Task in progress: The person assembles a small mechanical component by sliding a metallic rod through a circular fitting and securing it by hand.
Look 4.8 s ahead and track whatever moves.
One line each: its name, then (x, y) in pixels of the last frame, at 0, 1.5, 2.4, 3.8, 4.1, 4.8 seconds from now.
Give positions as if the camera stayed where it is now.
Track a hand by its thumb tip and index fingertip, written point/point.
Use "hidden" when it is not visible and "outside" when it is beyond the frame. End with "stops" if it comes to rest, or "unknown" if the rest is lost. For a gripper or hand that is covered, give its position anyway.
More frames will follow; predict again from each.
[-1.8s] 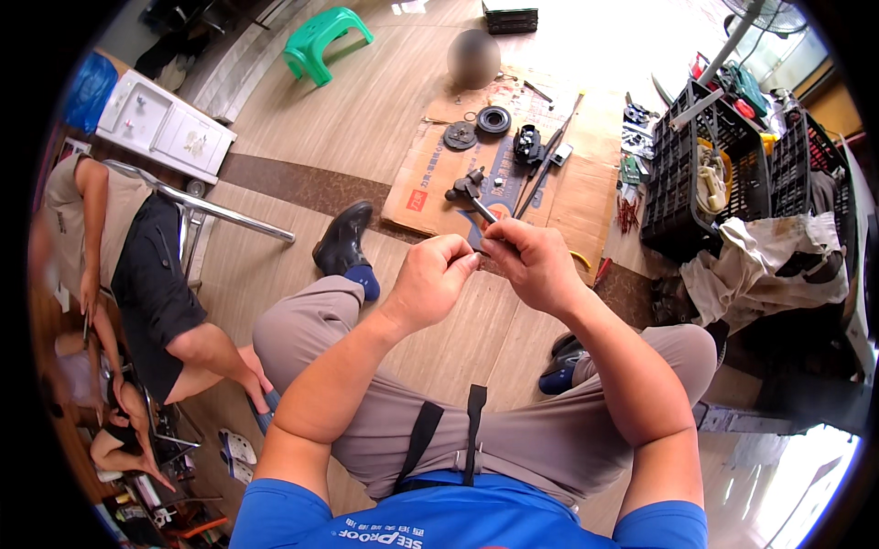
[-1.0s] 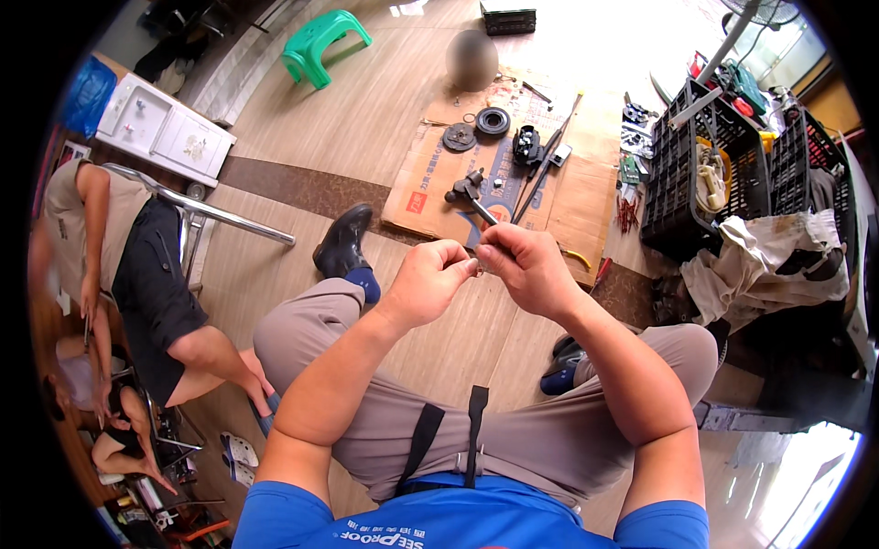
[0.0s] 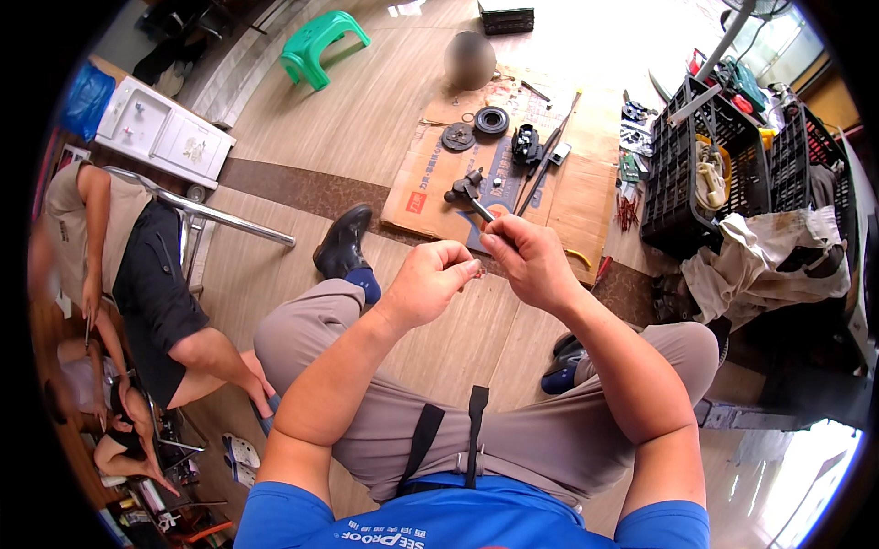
small copper-colored circular fitting: (479, 272) (453, 236) (472, 253) (480, 260) (479, 258) (448, 228)
left hand: (474, 266)/(473, 275) (446, 230)/(454, 238) (466, 249)/(467, 259) (473, 258)/(471, 266) (472, 256)/(470, 267) (445, 227)/(451, 237)
right hand: (486, 240)/(492, 241) (507, 237)/(506, 233) (478, 253)/(483, 252) (484, 242)/(490, 242) (486, 237)/(492, 238) (473, 265)/(473, 276)

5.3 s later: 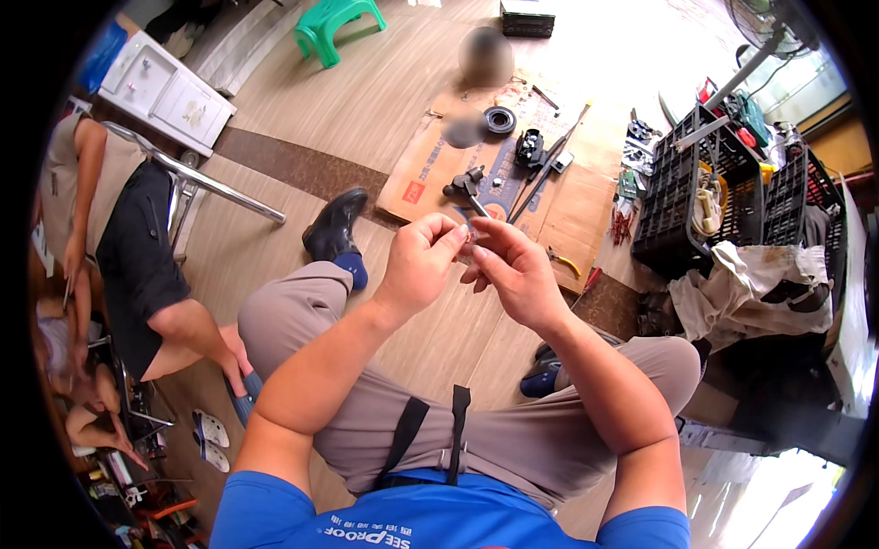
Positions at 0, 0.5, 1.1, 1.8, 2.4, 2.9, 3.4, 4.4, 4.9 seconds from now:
small copper-colored circular fitting: (470, 235) (466, 241) (485, 259) (464, 241) (487, 261) (457, 229) (459, 228) (484, 259) (465, 242)
left hand: (462, 226)/(465, 240) (461, 231)/(463, 244) (477, 252)/(475, 262) (457, 231)/(461, 242) (481, 257)/(479, 266) (451, 224)/(454, 235) (455, 224)/(456, 234) (476, 253)/(474, 260) (459, 234)/(458, 244)
right hand: (479, 247)/(471, 228) (473, 253)/(473, 256) (490, 245)/(496, 245) (474, 265)/(475, 254) (495, 243)/(499, 243) (474, 269)/(477, 269) (514, 232)/(514, 207) (490, 242)/(494, 243) (471, 269)/(474, 263)

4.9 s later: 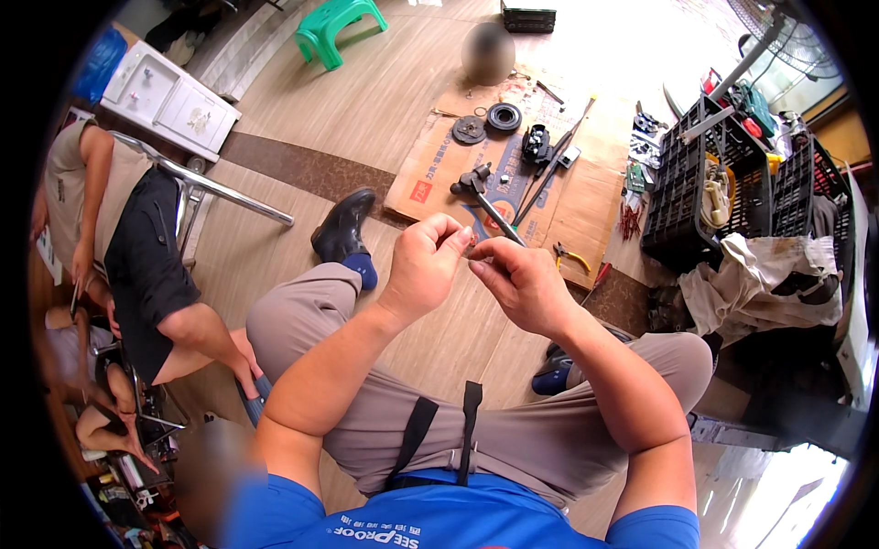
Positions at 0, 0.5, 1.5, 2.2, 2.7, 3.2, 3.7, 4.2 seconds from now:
small copper-colored circular fitting: (472, 239) (491, 257) (488, 258) (476, 245) (493, 258) (478, 248) (483, 252) (489, 265)
left hand: (466, 231)/(466, 242) (485, 253)/(483, 261) (481, 250)/(483, 261) (469, 236)/(470, 246) (486, 253)/(485, 263) (475, 243)/(473, 252) (475, 245)/(467, 250) (485, 257)/(481, 264)
right hand: (479, 266)/(482, 260) (498, 239)/(505, 242) (493, 240)/(498, 243) (486, 263)/(487, 258) (505, 233)/(505, 235) (531, 230)/(532, 215) (496, 255)/(501, 254) (497, 246)/(501, 247)

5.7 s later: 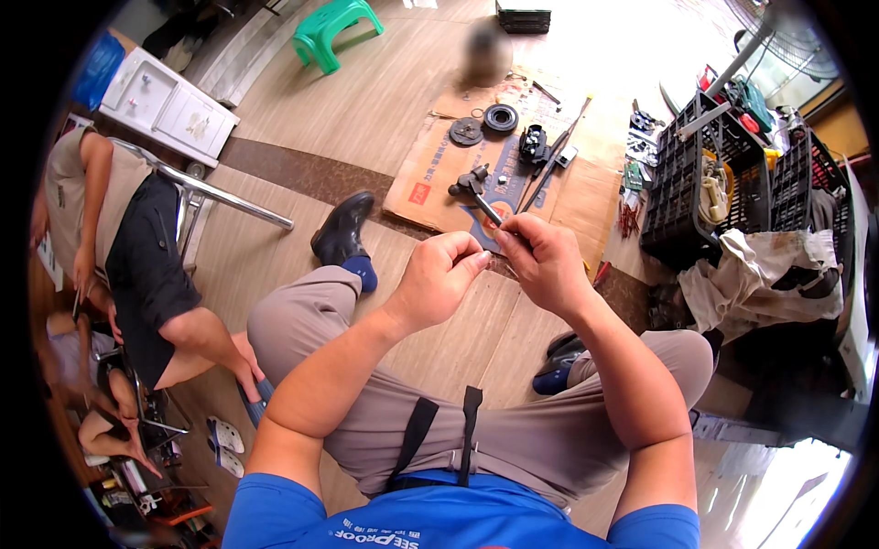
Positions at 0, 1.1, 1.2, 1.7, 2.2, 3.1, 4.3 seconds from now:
small copper-colored circular fitting: (490, 261) (462, 226) (467, 230) (471, 238) (489, 256) (485, 269) (487, 267)
left hand: (485, 256)/(482, 265) (455, 221)/(455, 233) (461, 227)/(462, 238) (465, 232)/(463, 243) (478, 250)/(475, 256) (481, 261)/(473, 267) (477, 261)/(475, 270)
right hand: (501, 238)/(505, 239) (526, 224)/(523, 211) (509, 231)/(504, 213) (479, 255)/(482, 255) (497, 238)/(501, 239) (507, 230)/(511, 233) (488, 253)/(491, 253)

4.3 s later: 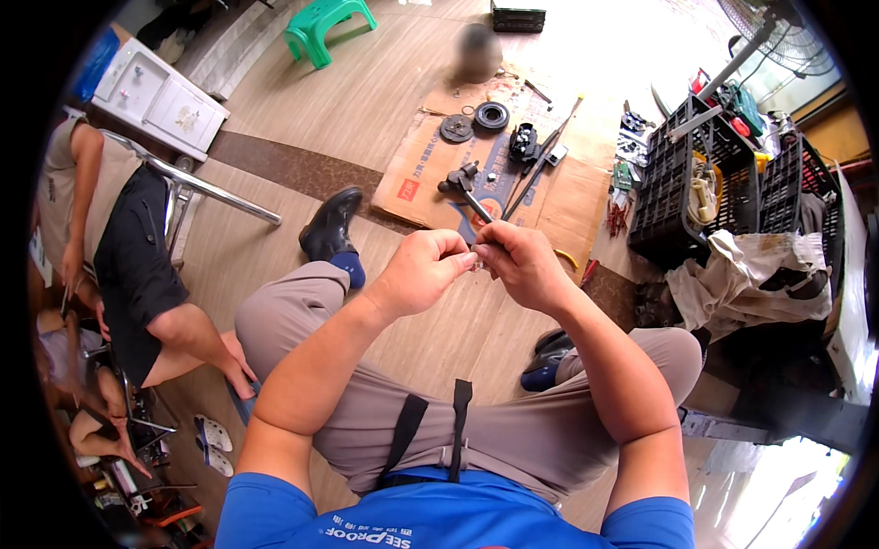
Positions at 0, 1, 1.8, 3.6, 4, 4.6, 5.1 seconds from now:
small copper-colored circular fitting: (478, 264) (469, 246) (455, 229) (478, 253) (464, 236) (478, 257) (461, 228)
left hand: (468, 258)/(465, 267) (463, 241)/(461, 252) (448, 225)/(450, 236) (469, 248)/(467, 254) (455, 232)/(458, 242) (474, 252)/(466, 253) (455, 223)/(458, 235)
right hand: (479, 249)/(482, 250) (478, 252)/(482, 252) (467, 272)/(470, 269) (486, 232)/(490, 232) (478, 248)/(483, 248) (490, 237)/(495, 237) (490, 246)/(487, 253)

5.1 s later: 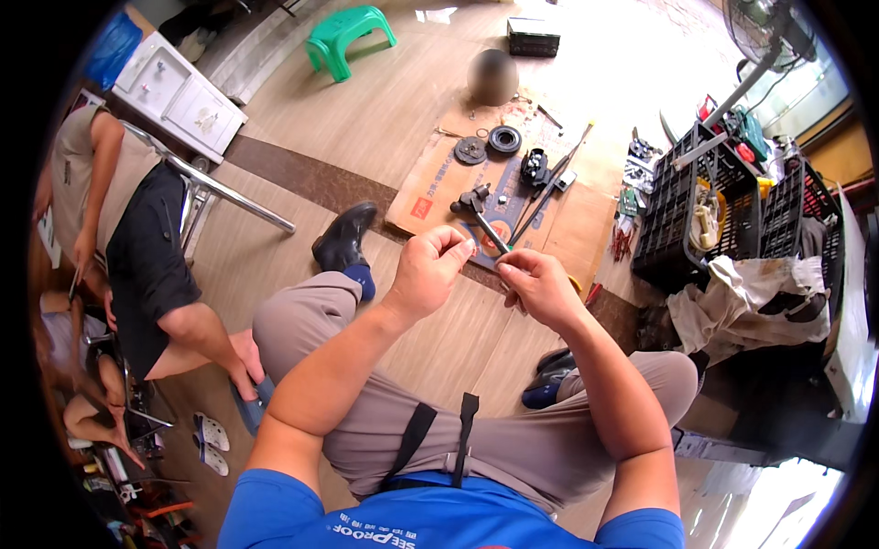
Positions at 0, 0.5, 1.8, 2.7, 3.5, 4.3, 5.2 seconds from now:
small copper-colored circular fitting: (474, 248) (484, 230) (507, 244) (503, 261) (489, 237) (493, 233) (501, 248)
left hand: (468, 243)/(471, 255) (480, 224)/(484, 236) (501, 242)/(499, 252) (502, 256)/(499, 268) (486, 234)/(479, 243) (485, 230)/(484, 240) (494, 242)/(487, 249)
right hand: (500, 267)/(497, 272) (495, 249)/(492, 244) (515, 235)/(516, 238) (507, 241)/(508, 240) (520, 233)/(510, 212) (500, 249)/(499, 243) (506, 233)/(509, 231)

